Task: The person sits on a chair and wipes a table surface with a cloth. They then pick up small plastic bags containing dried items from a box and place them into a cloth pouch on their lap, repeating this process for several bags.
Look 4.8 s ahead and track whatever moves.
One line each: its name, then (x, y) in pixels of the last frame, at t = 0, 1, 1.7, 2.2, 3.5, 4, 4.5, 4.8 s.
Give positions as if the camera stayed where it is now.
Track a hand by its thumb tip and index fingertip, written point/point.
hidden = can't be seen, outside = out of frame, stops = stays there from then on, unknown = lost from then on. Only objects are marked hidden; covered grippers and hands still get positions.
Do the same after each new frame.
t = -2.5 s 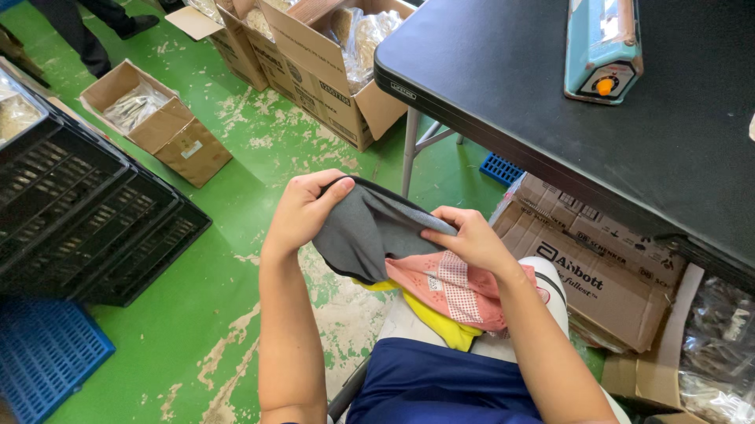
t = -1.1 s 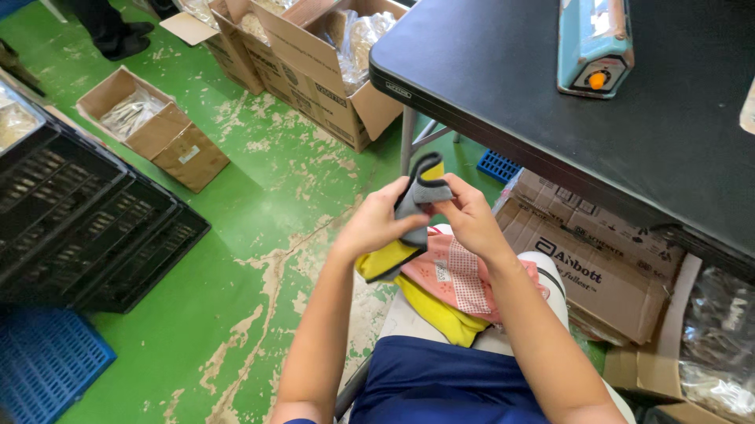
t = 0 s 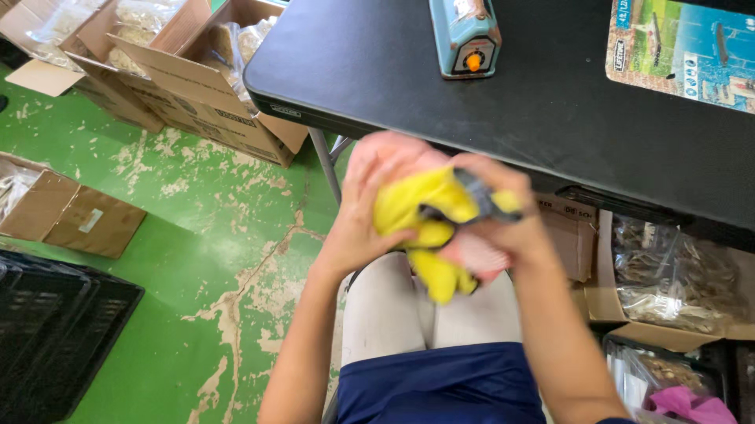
yellow and gray cloth: (436, 214) (507, 94) stops
pink apron with checkered trim: (431, 200) (588, 139) stops
left hand: (412, 237)/(392, 165) (433, 153)/(443, 128) (437, 145)/(442, 129) (438, 148)/(446, 125) (389, 99)/(398, 71) (382, 104)/(390, 68) (388, 97)/(381, 65) (444, 118)/(435, 85)
right hand: (450, 209)/(451, 176) (447, 114)/(443, 105) (440, 101)/(438, 93) (449, 104)/(439, 93) (387, 102)/(404, 65) (386, 109)/(403, 70) (393, 112)/(409, 77) (458, 108)/(457, 90)

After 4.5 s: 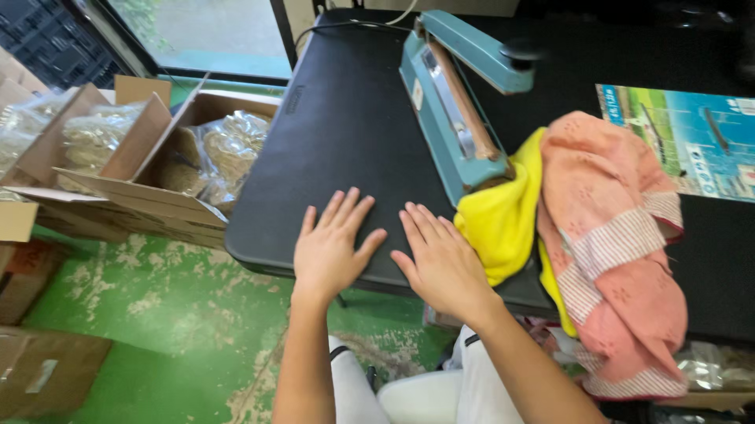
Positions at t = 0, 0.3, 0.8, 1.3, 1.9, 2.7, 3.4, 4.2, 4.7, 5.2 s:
yellow and gray cloth: (505, 218) (505, 218) (574, 220) (624, 337) (747, 285) outside stops
pink apron with checkered trim: (611, 247) (611, 247) (611, 247) (563, 347) (562, 323) (730, 317) (661, 389) outside outside outside
left hand: (385, 232)/(369, 194) (454, 245)/(435, 207) (465, 253)/(442, 216) (562, 358)/(528, 271) (589, 345)/(558, 296) outside/(651, 344) (477, 288)/(493, 292) (587, 387)/(587, 371) (393, 273)/(403, 271) (380, 402)/(386, 355)
right hand: (396, 253)/(406, 210) (477, 257)/(472, 238) (582, 263)/(603, 235) (702, 333)/(687, 302) outside outside outside outside outside outside

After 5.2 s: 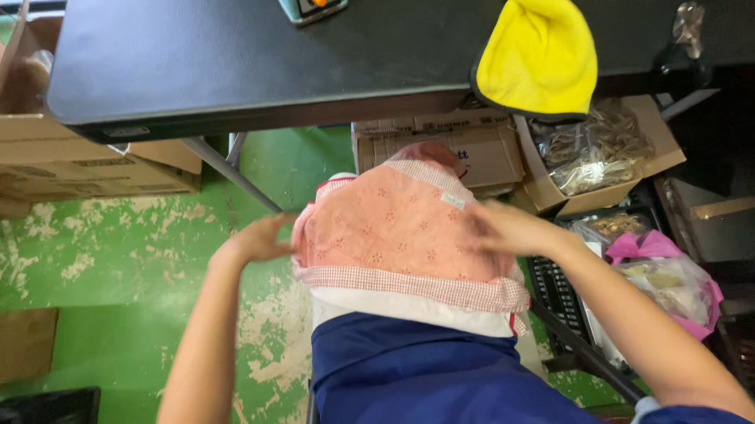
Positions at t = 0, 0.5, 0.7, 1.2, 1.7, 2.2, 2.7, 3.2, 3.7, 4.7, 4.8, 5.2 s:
pink apron with checkered trim: (401, 236) (382, 245) (376, 246) (383, 249) (396, 261) (376, 282) (376, 282) (376, 282) (376, 282) (299, 344) (301, 345) (255, 387)
left hand: (294, 254)/(294, 218) (275, 177)/(280, 180) (238, 184)/(220, 183) (328, 293)/(324, 282) (323, 258)/(323, 224) (298, 111)/(252, 65) (267, 149)/(236, 121) outside (47, 300)/(48, 290) (256, 305)/(236, 306) (266, 313)/(220, 307) (209, 266)/(205, 251)
right hand: (474, 247)/(461, 214) (439, 315)/(439, 306) (430, 303)/(426, 303) (434, 197)/(435, 184) (498, 274)/(492, 264) (364, 133)/(357, 93) (278, 163)/(250, 137) outside (39, 302)/(35, 292) (277, 274)/(259, 259) (271, 256)/(271, 244) (170, 193)/(183, 201)

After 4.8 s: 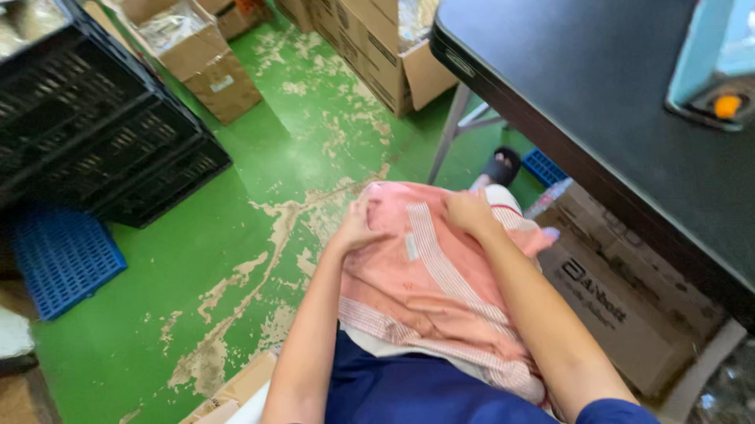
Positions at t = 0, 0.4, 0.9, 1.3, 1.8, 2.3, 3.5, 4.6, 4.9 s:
pink apron with checkered trim: (431, 277) (458, 259) (528, 159) (356, 101) outside outside (165, 12) (304, 126) (304, 140)
small cardboard box of bagged dried fish: (189, 53) (189, 53) (189, 53) (189, 53) (189, 53) (189, 53) (166, 38) (271, 127) (281, 125)
left hand: (391, 232)/(374, 196) (425, 170)/(431, 159) (415, 72)/(425, 45) (308, 44)/(317, 43) outside outside outside (254, 51)/(265, 55) (245, 73)/(255, 72)
right hand: (439, 208)/(446, 201) (506, 109)/(500, 120) (548, 25)/(567, 47) (334, 87)/(341, 50) outside outside outside (298, 142)/(293, 147) (301, 134)/(294, 143)

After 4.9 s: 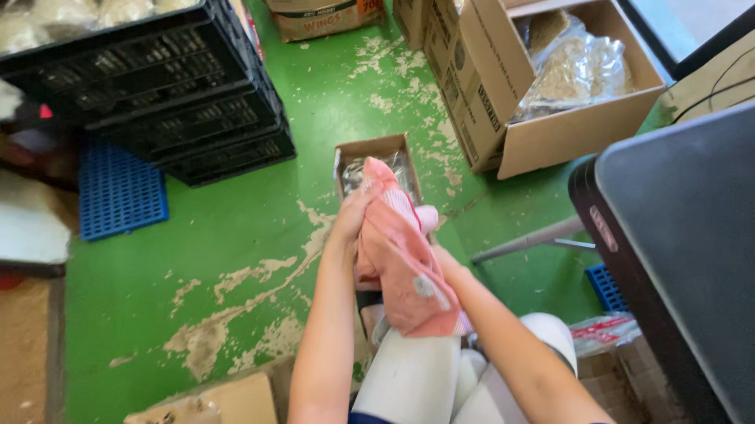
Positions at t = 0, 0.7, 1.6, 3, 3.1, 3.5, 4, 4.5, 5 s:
pink apron with checkered trim: (401, 253) (455, 254) (502, 263) (427, 375) stops
left hand: (378, 188)/(385, 182) (402, 211)/(393, 186) (326, 256)/(336, 250) (703, 407)/(744, 380) (748, 396)/outside outside outside outside outside
right hand: (402, 252)/(389, 248) (487, 291)/(479, 269) (611, 276)/(635, 275) outside outside outside outside outside outside

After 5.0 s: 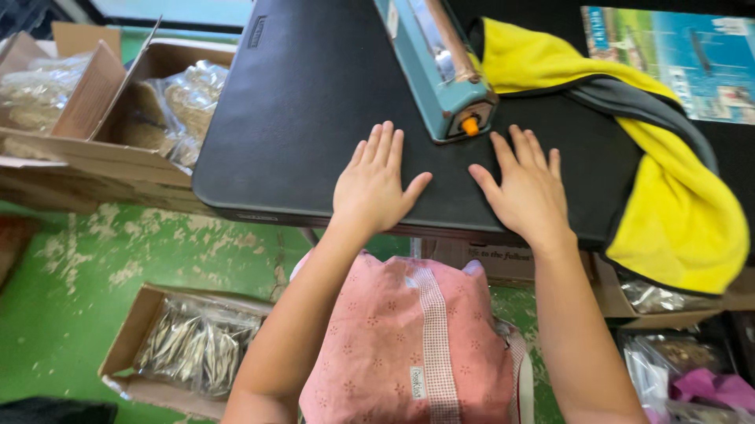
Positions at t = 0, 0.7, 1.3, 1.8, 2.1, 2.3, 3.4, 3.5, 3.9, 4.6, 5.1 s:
yellow and gray cloth: (649, 130) (529, 292) (431, 308) (448, 306) (429, 300) (447, 272) (418, 327) stops
small cardboard box of bagged dried fish: (189, 351) (189, 351) (189, 351) (189, 351) (189, 351) (189, 351) (192, 351) (197, 344) (204, 349) (210, 374) outside
clear zip bag of dried fish: hidden hidden hidden hidden hidden hidden (189, 388) (189, 388) (189, 388) (229, 393) (159, 413)
left hand: (427, 175)/(393, 128) (483, 275)/(521, 243) (331, 292)/(310, 270) (367, 321)/(394, 306) (322, 269)/(346, 250) (264, 252)/(296, 228) (256, 408)/(246, 378) (262, 403)/(254, 379) (261, 399)/(270, 381) (269, 370)/(249, 360) (238, 344)/(229, 317)
right hand: (474, 171)/(498, 135) (580, 417)/(542, 374) (572, 400)/(580, 364) (530, 379)/(520, 352) (517, 383)/(514, 358) (557, 289)/(585, 293) (252, 377)/(222, 362) (265, 372)/(243, 362) (278, 368)/(279, 360) (276, 358)/(275, 331) (256, 327)/(254, 302)

